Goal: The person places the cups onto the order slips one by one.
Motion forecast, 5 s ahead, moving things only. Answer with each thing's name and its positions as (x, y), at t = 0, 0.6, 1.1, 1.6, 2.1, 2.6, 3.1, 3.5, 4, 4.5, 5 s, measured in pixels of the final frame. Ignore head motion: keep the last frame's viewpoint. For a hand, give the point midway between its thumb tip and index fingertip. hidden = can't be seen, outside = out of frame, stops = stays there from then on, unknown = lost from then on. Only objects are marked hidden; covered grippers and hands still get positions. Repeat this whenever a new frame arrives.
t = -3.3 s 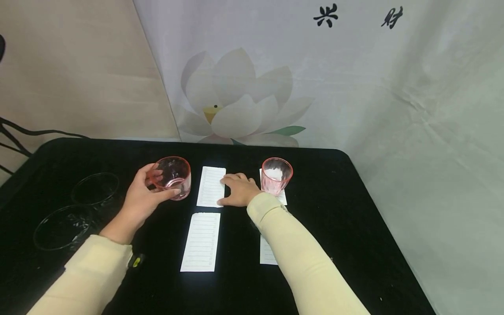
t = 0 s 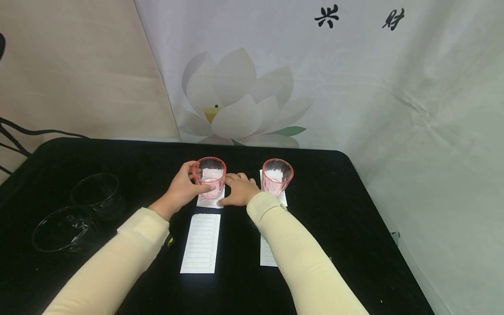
left hand: (200, 174) (200, 174) (198, 173) (185, 172) (171, 177) (150, 181) (113, 179) (79, 179) (43, 185) (27, 197) (40, 207)

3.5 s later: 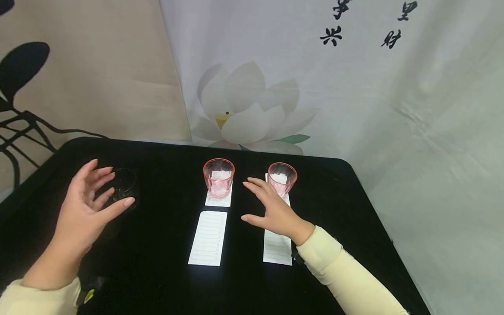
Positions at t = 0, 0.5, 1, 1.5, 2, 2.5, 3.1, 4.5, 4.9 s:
clear glass cup: (91, 223) (91, 223) (91, 223) (91, 223) (91, 223) (91, 223) (90, 219) (89, 217) (107, 216)
left hand: (108, 178) (75, 183) (58, 194) (63, 206) (68, 210) (75, 214) (83, 217) (88, 213) (105, 214)
right hand: (239, 200) (246, 208) (255, 213) (264, 216) (274, 222) (278, 231) (280, 237) (282, 241) (281, 241)

